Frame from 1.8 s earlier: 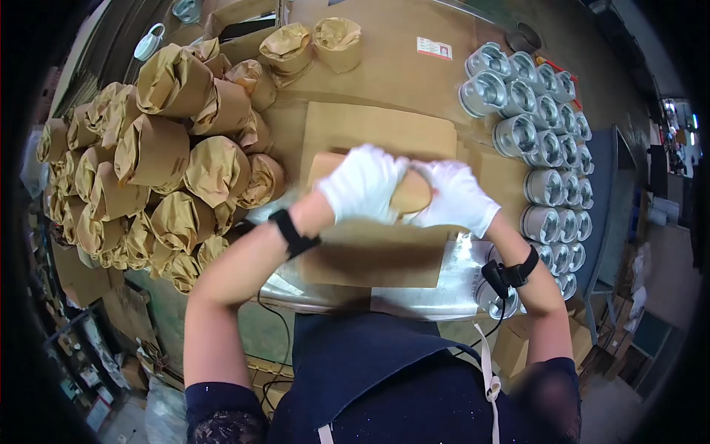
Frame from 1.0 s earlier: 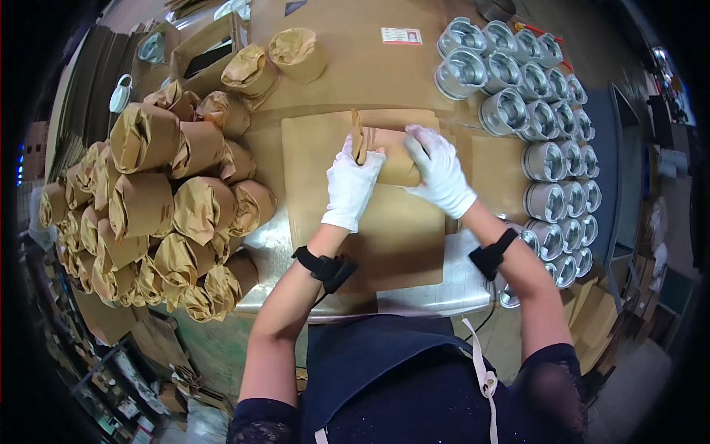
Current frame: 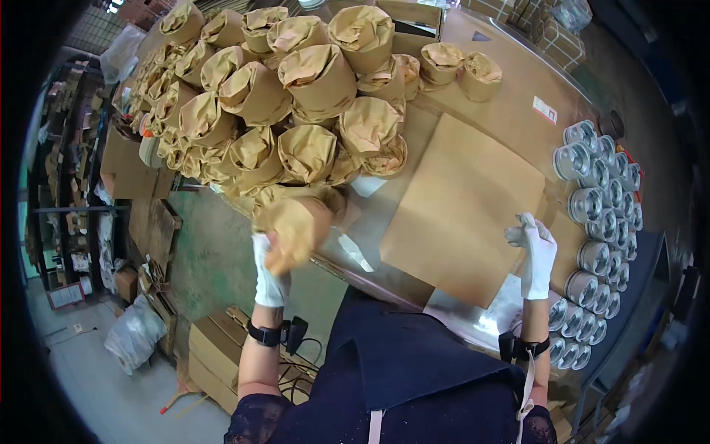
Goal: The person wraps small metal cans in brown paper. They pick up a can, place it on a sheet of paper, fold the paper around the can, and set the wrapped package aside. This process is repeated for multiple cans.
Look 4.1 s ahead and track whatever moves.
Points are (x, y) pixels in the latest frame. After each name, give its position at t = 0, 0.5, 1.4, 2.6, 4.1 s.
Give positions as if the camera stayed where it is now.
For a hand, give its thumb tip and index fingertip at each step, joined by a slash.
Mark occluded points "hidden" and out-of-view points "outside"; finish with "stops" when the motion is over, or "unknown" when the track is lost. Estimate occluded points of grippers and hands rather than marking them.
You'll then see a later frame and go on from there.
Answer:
metal can wrapped in brown paper: (295, 230) (275, 200) stops
metal can: (556, 312) (556, 312) (494, 259) (507, 183) (233, 149)
brown paper sheet: (460, 209) (460, 209) (462, 210) (492, 186) (233, 150)
left hand: (272, 234)/(280, 219) (234, 211)/(217, 196) (423, 282)/(434, 277) (477, 171)/(497, 157) (200, 151)/(229, 148)
right hand: (529, 217)/(518, 218) (509, 249)/(509, 248) (494, 251)/(483, 253) (494, 204)/(527, 174) (516, 230)/(511, 221)

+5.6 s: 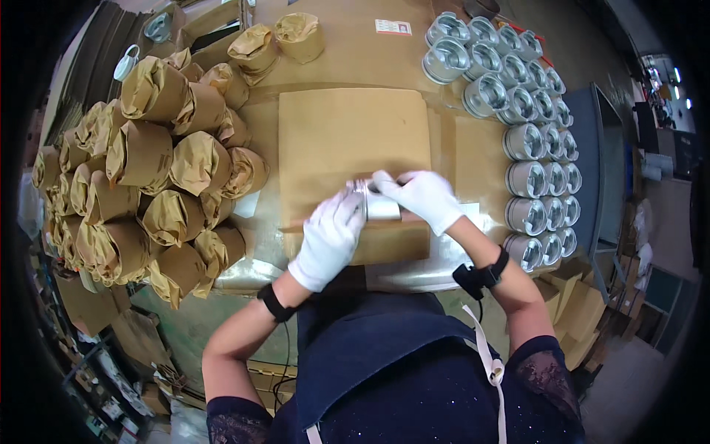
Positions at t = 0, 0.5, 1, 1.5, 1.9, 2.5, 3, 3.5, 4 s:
metal can: (375, 201) (374, 210) (373, 214) (367, 196) (370, 183) (377, 129) (379, 140) (325, 182) (221, 216)
brown paper sheet: (354, 161) (355, 173) (356, 177) (353, 164) (371, 191) (374, 140) (372, 151) (339, 181) (241, 210)
left hand: (359, 215)/(360, 204) (352, 263)/(355, 253) (353, 267)/(363, 254) (354, 212)/(359, 195) (368, 212)/(375, 167) (342, 133)/(346, 112) (359, 135)/(340, 125) (315, 181)/(309, 158) (202, 215)/(218, 197)
right hand: (379, 182)/(400, 200) (369, 196)/(372, 208) (372, 194)/(362, 196) (387, 183)/(410, 174) (385, 213)/(380, 169) (380, 165)/(395, 109) (407, 150)/(406, 140) (369, 177)/(364, 162) (395, 174)/(390, 172)

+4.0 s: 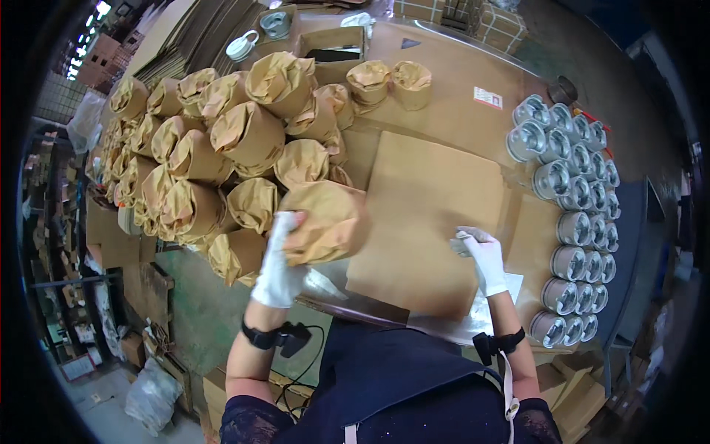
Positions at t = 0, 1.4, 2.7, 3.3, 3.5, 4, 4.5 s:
metal can: (324, 222) (408, 177) (366, 124) stops
brown paper sheet: (324, 222) (403, 181) hidden hidden hidden hidden hidden
brown paper sheet: (427, 222) (438, 227) (479, 261) (485, 260) (477, 259) (465, 248) (467, 255)
left hand: (298, 214)/(311, 204) (388, 174)/(379, 159) (419, 332)/(440, 314) (432, 324)/(459, 314) (446, 311)/(460, 304) (461, 320)/(471, 311) (462, 310)/(474, 302)
right hand: (463, 233)/(458, 229) (487, 229)/(498, 221) (548, 324)/(552, 333) (452, 301)/(455, 285) (494, 293)/(494, 283) (543, 316)/(542, 313) (533, 335)/(544, 339)

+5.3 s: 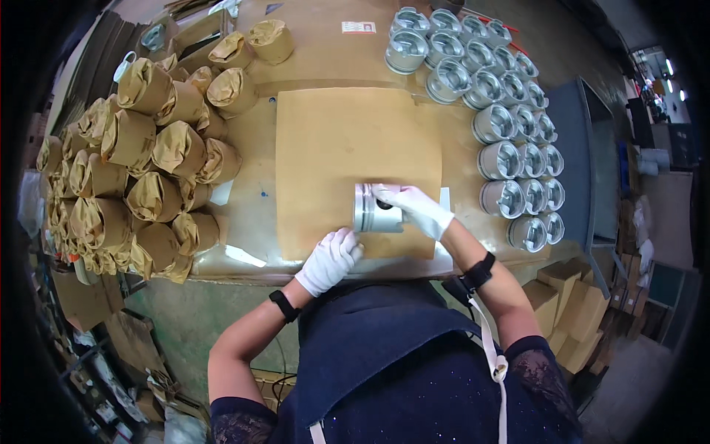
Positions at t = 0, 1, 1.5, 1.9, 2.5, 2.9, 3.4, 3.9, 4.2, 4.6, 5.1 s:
metal can: (378, 208) (383, 118) (391, 125) (356, 116) (239, 122) stops
metal can: (501, 199) (501, 199) (501, 199) (501, 199) (501, 199) (497, 196) (467, 200) (384, 195) (368, 199) (357, 148) (358, 116)
brown paper sheet: (357, 172) (383, 121) (389, 129) (355, 123) (238, 126) hidden hidden hidden hidden hidden hidden
brown paper sheet: hidden hidden hidden hidden (345, 175) (345, 175) (348, 167) (346, 166) (346, 165) (350, 153) (360, 120)
left hand: (355, 254)/(359, 241) (359, 133)/(355, 107) (376, 123)/(360, 111) (363, 134)/(330, 114) (235, 143)/(218, 147) (346, 261)/(362, 241) (357, 244)/(361, 234) (358, 247)/(359, 242) (351, 251)/(353, 243) (339, 128)/(334, 111) (351, 127)/(334, 99)
right hand: (379, 188)/(372, 193) (382, 144)/(402, 92) (406, 151)/(407, 111) (377, 147)/(383, 116) (372, 184)/(361, 170) (501, 186)/(513, 194) (461, 202)/(463, 195) (379, 188)/(371, 188) (361, 184)/(352, 188) (354, 160)/(359, 123) (368, 141)/(371, 86)

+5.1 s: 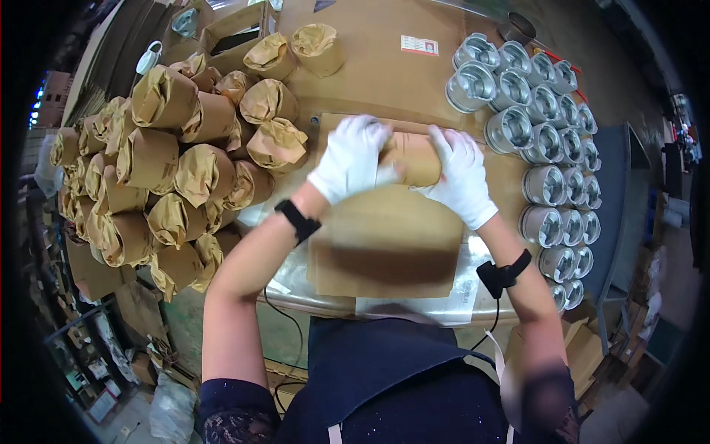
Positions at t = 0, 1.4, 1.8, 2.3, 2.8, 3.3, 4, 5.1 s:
metal can: (408, 159) (260, 73) (227, 75) (236, 68) stops
metal can: (541, 225) (541, 225) (541, 225) (538, 222) (403, 251) (396, 194) (407, 156) (315, 80)
brown paper sheet: (408, 159) (260, 74) (223, 77) hidden hidden hidden hidden hidden
brown paper sheet: hidden (384, 208) (384, 208) (384, 208) (387, 209) (385, 190) (405, 157) (313, 82)
left hand: (398, 171)/(384, 135) (234, 72)/(255, 67) (214, 81)/(213, 92) (382, 291)/(394, 281) (374, 295)/(379, 285) (405, 204)/(405, 165) (368, 134)/(366, 118) (302, 78)/(300, 75)
right hand: (414, 188)/(428, 130) (427, 203)/(419, 187) (441, 202)/(437, 193) (522, 233)/(543, 237) (402, 240)/(391, 232) (407, 218)/(416, 173) (409, 182)/(433, 141) (415, 209)/(403, 195)

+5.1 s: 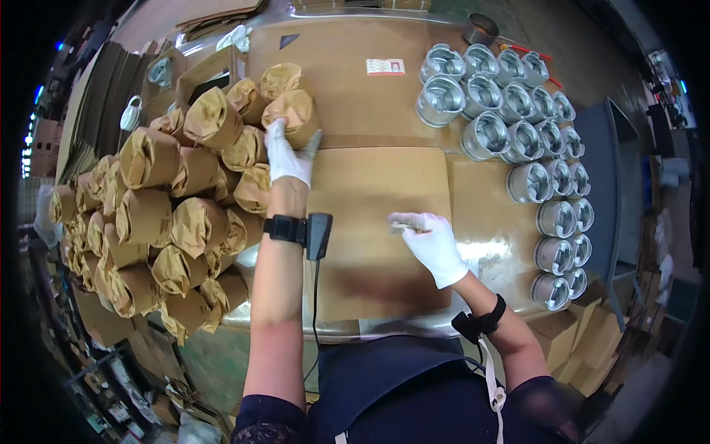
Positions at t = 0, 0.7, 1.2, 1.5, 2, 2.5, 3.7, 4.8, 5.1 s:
metal can: (485, 137) (487, 133) (451, 228) (417, 260) (415, 263) (420, 259) (450, 255) (395, 226) (393, 231)
left hand: (279, 118)/(278, 114) (378, 311)/(390, 299) (383, 311)/(387, 295) (379, 311)/(386, 298) (380, 310)/(386, 297) (374, 313)/(377, 306) (436, 305)/(440, 293) (376, 220)/(374, 206) (399, 247)/(396, 209)
right hand: (403, 230)/(390, 219) (469, 141)/(490, 141) (451, 218)/(449, 216) (417, 250)/(413, 248) (414, 254)/(408, 251) (421, 251)/(414, 247) (454, 247)/(444, 243) (402, 241)/(409, 205) (410, 252)/(406, 205)

